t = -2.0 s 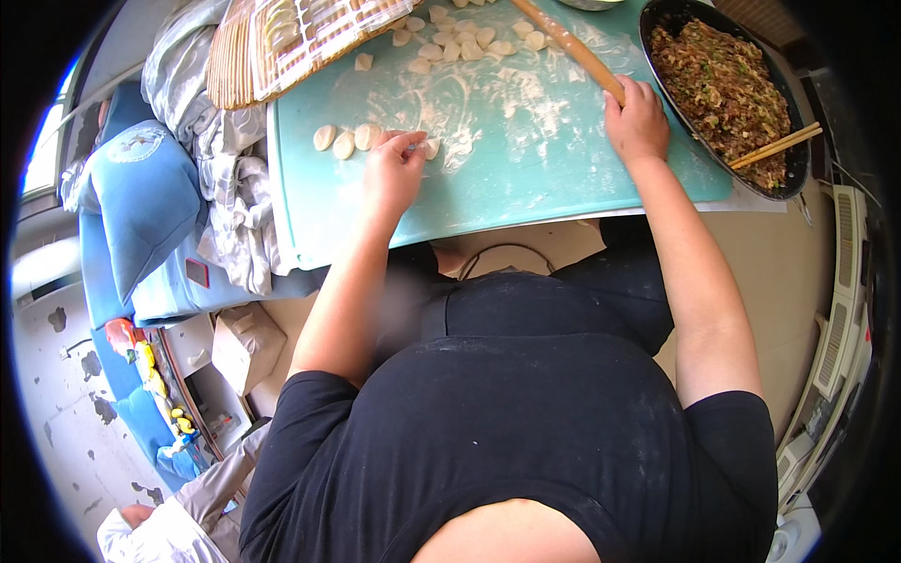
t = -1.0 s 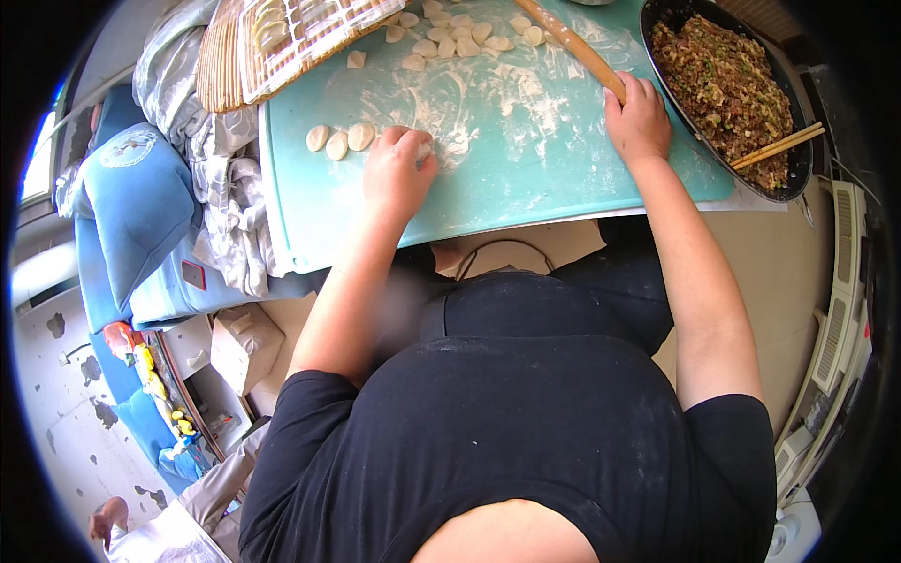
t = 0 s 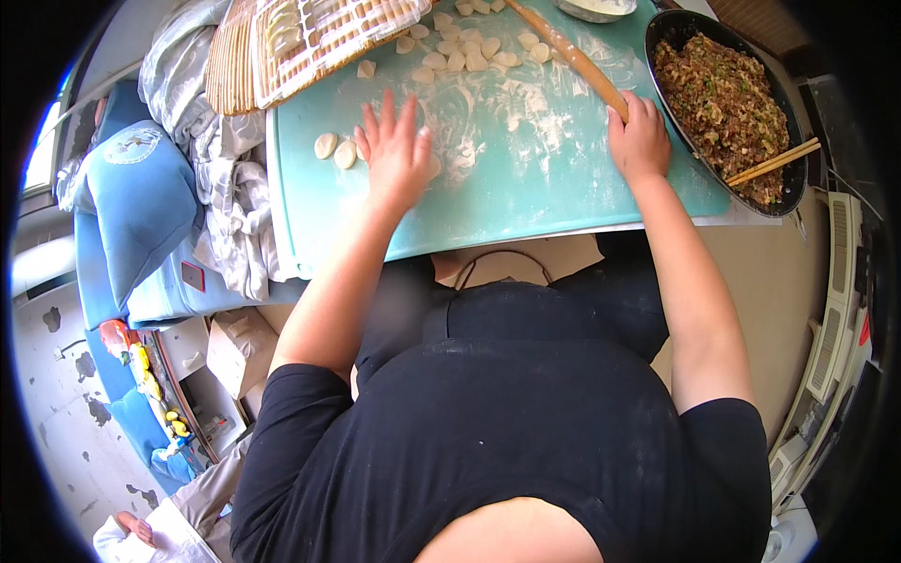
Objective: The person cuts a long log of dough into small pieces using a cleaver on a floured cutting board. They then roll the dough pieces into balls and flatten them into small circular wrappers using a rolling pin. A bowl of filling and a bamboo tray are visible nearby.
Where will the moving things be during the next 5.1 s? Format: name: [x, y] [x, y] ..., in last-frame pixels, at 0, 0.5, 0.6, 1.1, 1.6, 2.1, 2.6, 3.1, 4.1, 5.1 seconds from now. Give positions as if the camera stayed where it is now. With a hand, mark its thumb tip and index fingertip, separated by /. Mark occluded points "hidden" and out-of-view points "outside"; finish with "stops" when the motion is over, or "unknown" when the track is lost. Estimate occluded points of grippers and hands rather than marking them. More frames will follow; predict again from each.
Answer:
dough piece: [422, 75] [420, 76] [429, 78] [443, 142] [445, 165] [442, 166] [446, 167] hidden hidden [383, 125]
left hand: [434, 134]/[418, 98] [420, 88]/[406, 73] [430, 88]/[417, 75] [447, 153]/[441, 129] [449, 176]/[445, 157] [447, 175]/[443, 153] [448, 179]/[445, 153] [470, 135]/[459, 93] [456, 181]/[460, 141] [453, 131]/[445, 104]

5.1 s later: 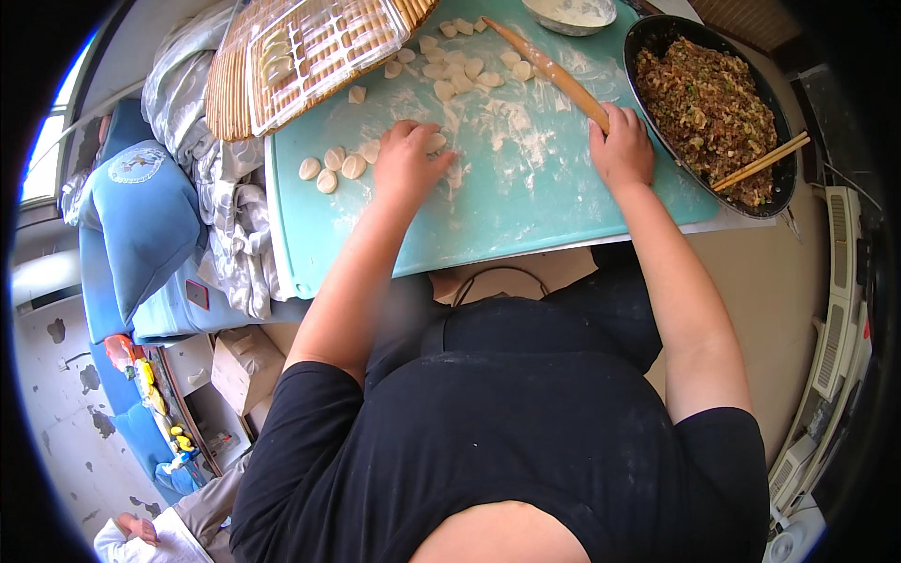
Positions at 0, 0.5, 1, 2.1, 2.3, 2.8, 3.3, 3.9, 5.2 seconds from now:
dough piece: [435, 142] [435, 168] [422, 177] hidden hidden [416, 169] [426, 175] [419, 181] [342, 153]
left hand: [441, 153]/[432, 127] [441, 180]/[437, 151] [425, 189]/[418, 159] [448, 148]/[438, 111] [449, 141]/[436, 107] [417, 180]/[408, 164] [435, 188]/[427, 160] [414, 193]/[400, 162] [421, 182]/[392, 148]

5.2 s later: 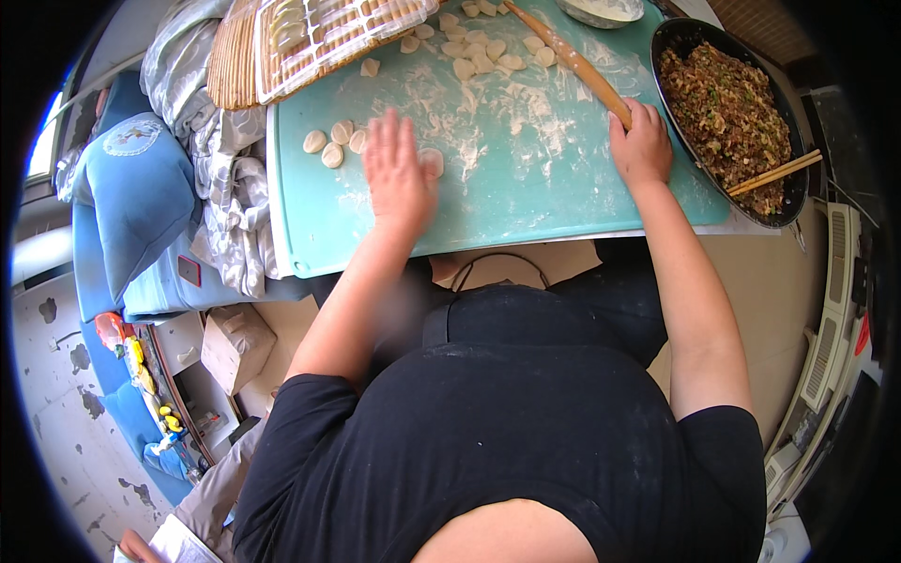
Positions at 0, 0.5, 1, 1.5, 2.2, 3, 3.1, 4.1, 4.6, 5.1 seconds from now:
dough piece: [384, 127] [384, 127] [411, 122] [391, 110] [367, 97] stops
dough piece: hidden hidden hidden hidden [465, 124] [424, 147] [424, 147] [392, 129] [375, 120] [375, 120]
flattened dough disc: [314, 141] [314, 141] [335, 125] [299, 118] stops
left hand: [432, 162]/[404, 125] [457, 187]/[427, 137] [416, 143]/[395, 106] [433, 79]/[419, 51] [466, 138]/[465, 112] [432, 166]/[421, 136] [431, 165]/[421, 134] [488, 128]/[483, 87] [458, 142]/[460, 106] [472, 76]/[460, 59]

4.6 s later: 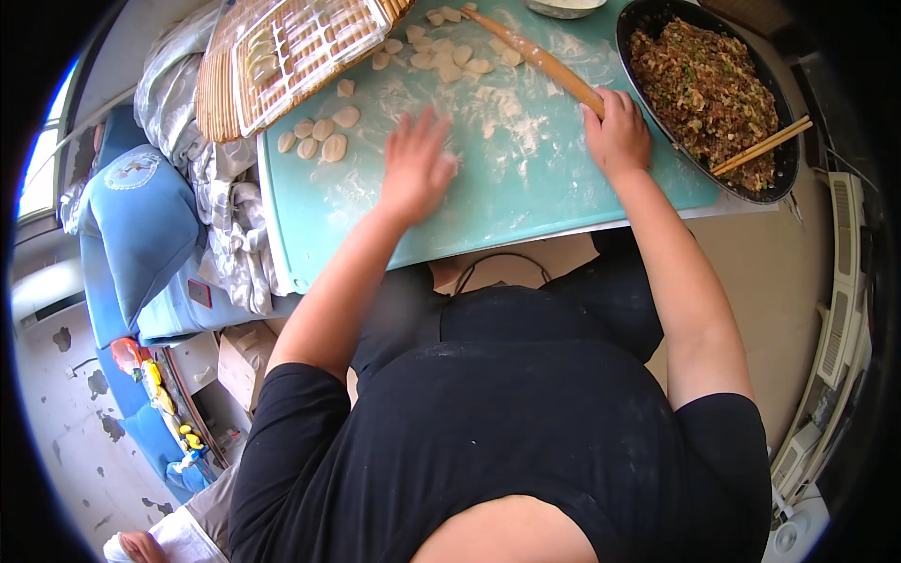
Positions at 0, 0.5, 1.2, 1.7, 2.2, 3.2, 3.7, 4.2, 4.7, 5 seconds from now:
dough piece: hidden hidden [456, 139] [413, 166] [428, 169] hidden hidden [432, 172] [369, 148] [337, 137]
left hand: [438, 152]/[436, 116] [446, 85]/[433, 69] [461, 152]/[450, 131] [414, 175]/[404, 153] [436, 178]/[424, 151] [441, 128]/[437, 97] [459, 214]/[436, 161] [443, 205]/[425, 158] [372, 138]/[351, 111] [446, 89]/[435, 57]

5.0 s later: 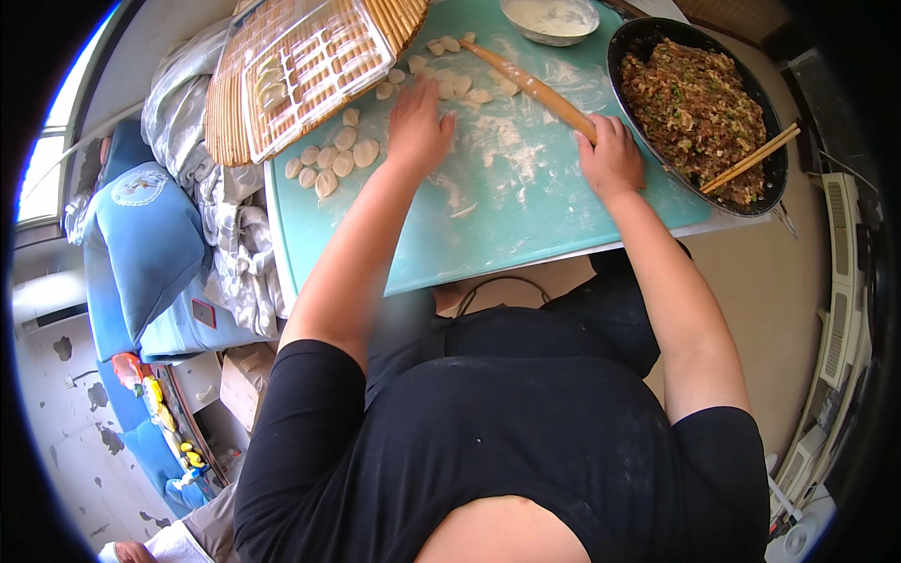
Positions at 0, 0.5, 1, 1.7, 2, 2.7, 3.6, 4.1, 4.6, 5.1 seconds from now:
dough piece: hidden hidden [431, 191] [422, 177] [423, 179] [418, 188] [422, 165] [424, 152] [400, 146] [377, 141]
left hand: [446, 118]/[435, 87] [463, 165]/[450, 143] [437, 198]/[429, 179] [424, 193]/[410, 170] [430, 188]/[418, 167] [417, 139]/[413, 122] [451, 177]/[428, 136] [440, 182]/[414, 137] [424, 150]/[409, 112] [476, 198]/[484, 166]

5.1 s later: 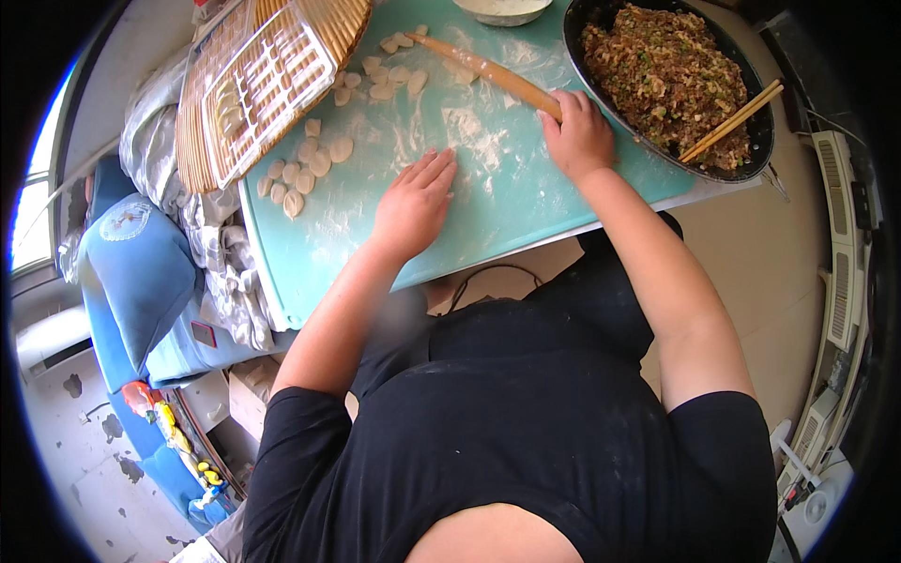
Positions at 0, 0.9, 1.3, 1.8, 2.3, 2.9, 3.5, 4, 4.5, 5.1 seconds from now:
dough piece: hidden [408, 183] [414, 182] [376, 175] [338, 168] stops
dough piece: hidden hidden hidden hidden hidden hidden [441, 174] [400, 191] [420, 186] hidden
left hand: [446, 192]/[450, 158] [418, 190]/[402, 173] [423, 192]/[410, 166] [422, 139]/[407, 111] [413, 141]/[400, 106] [367, 148]/[349, 120] [431, 189]/[438, 162] [403, 200]/[392, 178] [425, 199]/[416, 168] [431, 156]/[418, 118]

